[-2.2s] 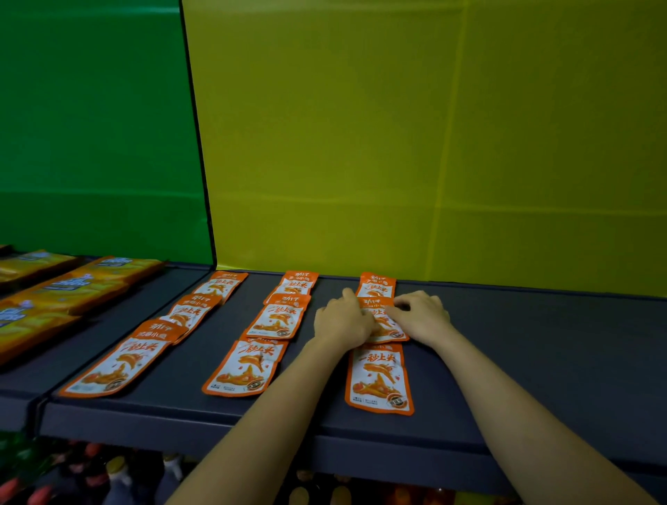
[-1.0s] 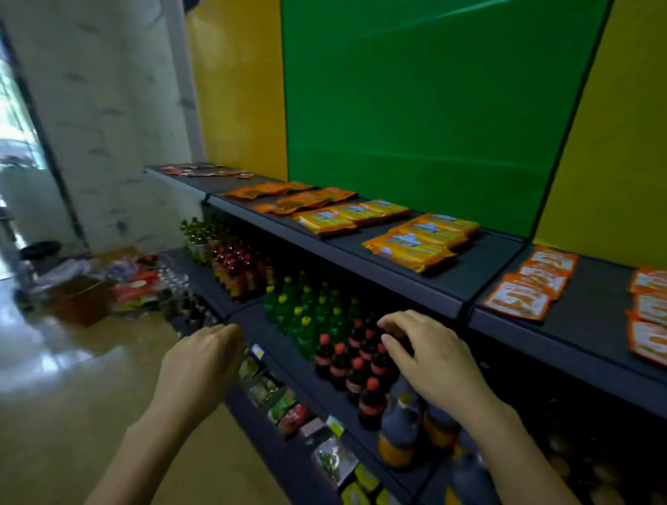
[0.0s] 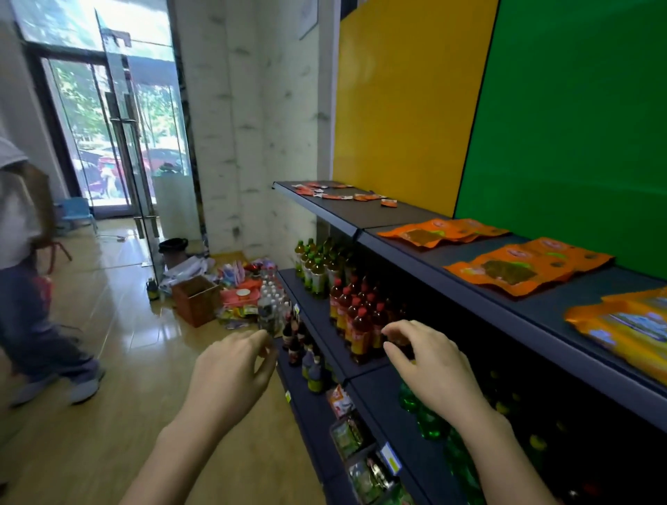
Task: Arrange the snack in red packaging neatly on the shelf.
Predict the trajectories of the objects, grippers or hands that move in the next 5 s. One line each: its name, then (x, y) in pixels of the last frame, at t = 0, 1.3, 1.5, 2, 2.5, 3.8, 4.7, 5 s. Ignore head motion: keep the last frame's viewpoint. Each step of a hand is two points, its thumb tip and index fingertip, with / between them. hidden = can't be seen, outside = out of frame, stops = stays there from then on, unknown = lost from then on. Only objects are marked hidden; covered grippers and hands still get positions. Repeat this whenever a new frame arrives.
red and white snack packet: (367, 197) (367, 197) (367, 197) (367, 197) (363, 217) (365, 214) (293, 341) (280, 423)
red and white snack packet: hidden (307, 190) (307, 190) (307, 190) (313, 195) (328, 182) (354, 279) (388, 342)
red and white snack packet: hidden (305, 187) (305, 187) (305, 187) (312, 188) (316, 191) (324, 274) (348, 324)
left hand: (279, 347)/(275, 347) (251, 220)/(250, 219) (266, 203)/(266, 203) (303, 182)/(304, 183) (311, 192)/(315, 189) (328, 180)/(328, 179) (346, 266)/(355, 270) (377, 324)/(389, 328)
right hand: (384, 335)/(378, 323) (295, 197)/(296, 194) (310, 186)/(311, 187) (330, 184)/(337, 186) (329, 185)/(343, 194) (330, 190)/(329, 189) (287, 309)/(286, 303) (283, 395)/(283, 387)

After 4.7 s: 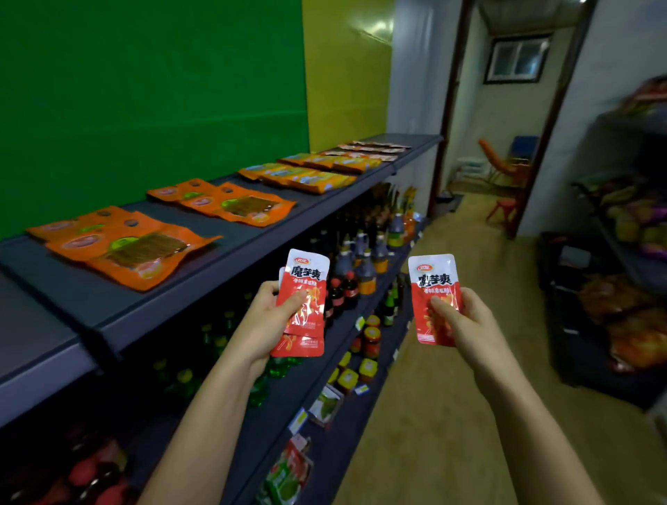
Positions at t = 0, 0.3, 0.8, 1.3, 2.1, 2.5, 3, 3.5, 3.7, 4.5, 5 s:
red and white snack packet: (437, 299) (480, 275) (481, 218) (488, 190) (472, 161) (445, 138) (407, 130) (379, 138) (374, 138) (394, 127) (394, 127)
red and white snack packet: (304, 293) (371, 259) (409, 206) (435, 184) (442, 155) (425, 133) (404, 127) (401, 136) (401, 136) (402, 134) (397, 129)
red and white snack packet: (298, 342) (367, 291) (406, 223) (437, 196) (447, 164) (432, 141) (416, 135) stops
left hand: (306, 286)/(300, 284) (374, 252)/(368, 251) (412, 199)/(409, 198) (439, 176)/(435, 176) (445, 148)/(441, 148) (426, 128)/(425, 127) (404, 125)/(404, 123) (401, 132)/(398, 132) (401, 132)/(398, 132) (404, 130)/(401, 131) (407, 135)/(403, 138)
right hand: (431, 296)/(430, 295) (476, 270)/(476, 266) (479, 212)/(480, 210) (486, 184)/(487, 183) (470, 160)/(472, 157) (445, 135)/(445, 135) (407, 130)/(408, 129) (382, 137)/(379, 140) (377, 137)/(373, 140) (402, 129)/(403, 136) (395, 125)/(400, 128)

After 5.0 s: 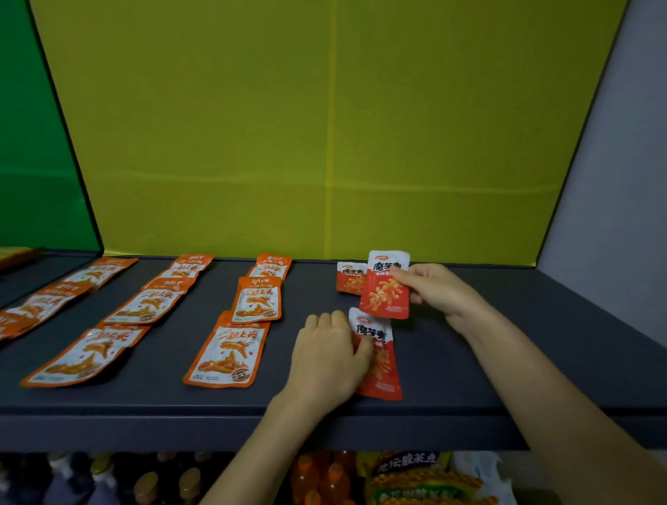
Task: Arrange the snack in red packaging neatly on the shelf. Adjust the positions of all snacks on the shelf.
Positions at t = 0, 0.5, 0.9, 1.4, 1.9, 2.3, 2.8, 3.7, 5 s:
red and white snack packet: (386, 284) (359, 302) (356, 304) (335, 313) hidden hidden hidden hidden hidden
red and white snack packet: (377, 356) (373, 361) (368, 357) (365, 364) hidden hidden hidden hidden hidden
left hand: (368, 323)/(349, 327) (368, 327)/(343, 319) (366, 326)/(340, 326) (225, 308)/(210, 320) unknown
right hand: (386, 268)/(398, 284) (355, 285)/(375, 302) (354, 289)/(382, 302) (317, 285)/(315, 289) outside unknown

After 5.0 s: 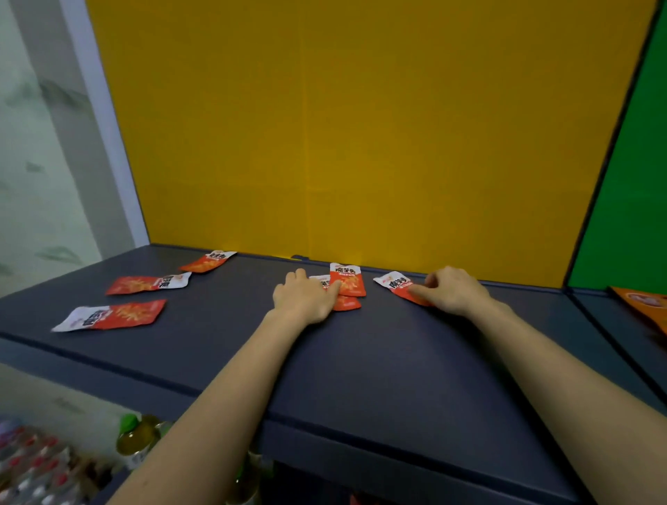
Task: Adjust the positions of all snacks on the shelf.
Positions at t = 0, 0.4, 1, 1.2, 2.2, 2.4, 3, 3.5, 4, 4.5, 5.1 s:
red and white snack packet: (404, 288) (405, 289) (410, 294) (407, 296) (222, 302) (227, 298) (230, 263) (226, 256) (226, 267) (244, 311) hidden
red and white snack packet: (347, 280) (367, 283) (345, 285) (339, 287) (100, 314) (101, 318) (150, 279) (127, 257) (140, 249) (174, 258) hidden
red and white snack packet: (338, 298) (340, 300) (334, 312) (326, 322) (85, 333) (82, 333) (141, 300) (129, 289) (170, 286) (253, 310) outside
red and white snack packet: (110, 315) (110, 315) (110, 315) (110, 315) (144, 318) (143, 312) (138, 296) (136, 285) (158, 274) (191, 298) hidden
red and white snack packet: (149, 282) (149, 282) (149, 282) (149, 282) (149, 282) (149, 282) (173, 283) hidden hidden hidden hidden
red and white snack packet: (207, 261) (207, 261) (207, 261) (207, 261) (207, 261) (207, 261) (207, 261) (207, 261) (206, 265) (204, 306) hidden
left hand: (337, 279)/(310, 281) (374, 273)/(326, 271) (357, 293)/(345, 277) (350, 293)/(345, 269) (98, 319)/(121, 296) (96, 326)/(120, 302) (153, 285)/(160, 273) (138, 264)/(142, 261) (149, 252)/(159, 250) (191, 262)/(196, 256) unknown
right hand: (405, 284)/(425, 298) (389, 285)/(414, 283) (392, 290)/(423, 277) (388, 291)/(408, 281) (195, 289)/(218, 282) (198, 285)/(224, 278) (211, 253)/(228, 251) (203, 246)/(228, 250) (201, 260)/(225, 260) (216, 284)/(243, 280) unknown

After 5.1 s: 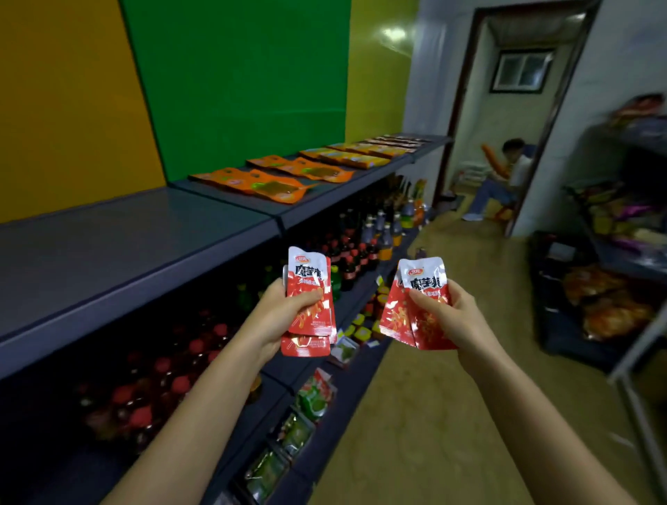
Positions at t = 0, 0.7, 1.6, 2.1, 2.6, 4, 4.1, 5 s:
red and white snack packet: (429, 303) (502, 241) (520, 186) (498, 175) (481, 158) (408, 133) (404, 133) (396, 136)
red and white snack packet: (310, 292) (427, 235) (477, 189) (470, 178) (465, 158) (413, 117) (412, 116) (409, 121)
red and white snack packet: (305, 344) (423, 261) (477, 203) (472, 190) (468, 169) (416, 128) stops
red and white snack packet: (332, 318) (439, 239) (484, 189) (476, 179) hidden hidden hidden hidden
red and white snack packet: (397, 312) (480, 246) (507, 191) (488, 178) (473, 160) (421, 118) (420, 118) (417, 121)
left hand: (324, 292)/(322, 284) (436, 234)/(437, 231) (483, 187)/(481, 187) (474, 176)/(472, 176) (471, 155)/(470, 155) (414, 119)/(416, 117) (412, 119)/(414, 118) (411, 123)/(410, 122)
right hand: (407, 291)/(412, 280) (489, 232)/(492, 233) (512, 183)/(513, 184) (492, 172)/(492, 172) (476, 154)/(476, 154) (409, 130)/(407, 130) (406, 130)/(403, 130) (399, 128)/(397, 131)

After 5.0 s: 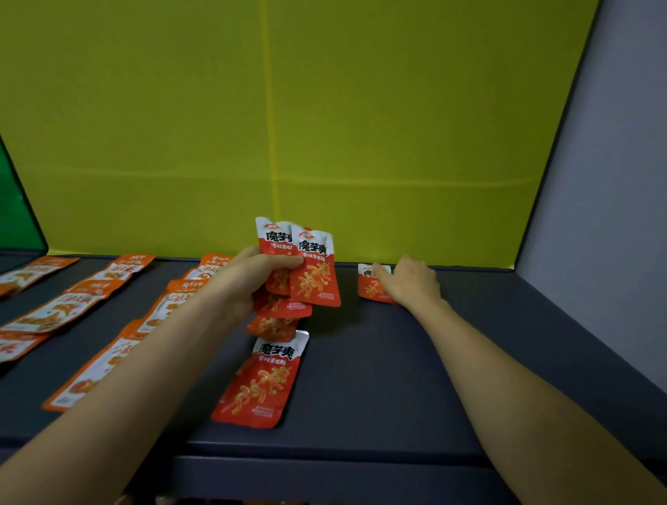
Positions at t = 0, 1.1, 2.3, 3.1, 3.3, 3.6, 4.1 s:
red and white snack packet: (275, 253) (296, 256) (323, 286) (286, 275) (292, 274) (310, 279) (448, 287)
red and white snack packet: (283, 306) (293, 303) (317, 348) (285, 334) (288, 333) (302, 336) (428, 349)
red and white snack packet: hidden (322, 255) (356, 267) (320, 261) (323, 261) (339, 263) hidden
red and white snack packet: hidden hidden (363, 306) (387, 378) (387, 383) (383, 387) (389, 397)
red and white snack packet: (314, 267) (384, 321) (375, 324) (375, 324) (375, 324) (375, 324) hidden
left hand: (307, 262)/(305, 258) (322, 261)/(320, 262) (350, 289)/(355, 285) (314, 275)/(322, 275) (321, 274)/(327, 277) (339, 280)/(337, 285) (476, 302)/(470, 297)
right hand: (375, 261)/(400, 268) (385, 302)/(396, 317) (349, 266)/(350, 281) (391, 333)/(398, 358) (390, 334)/(400, 358) (391, 341)/(412, 370) (444, 268)/(469, 300)

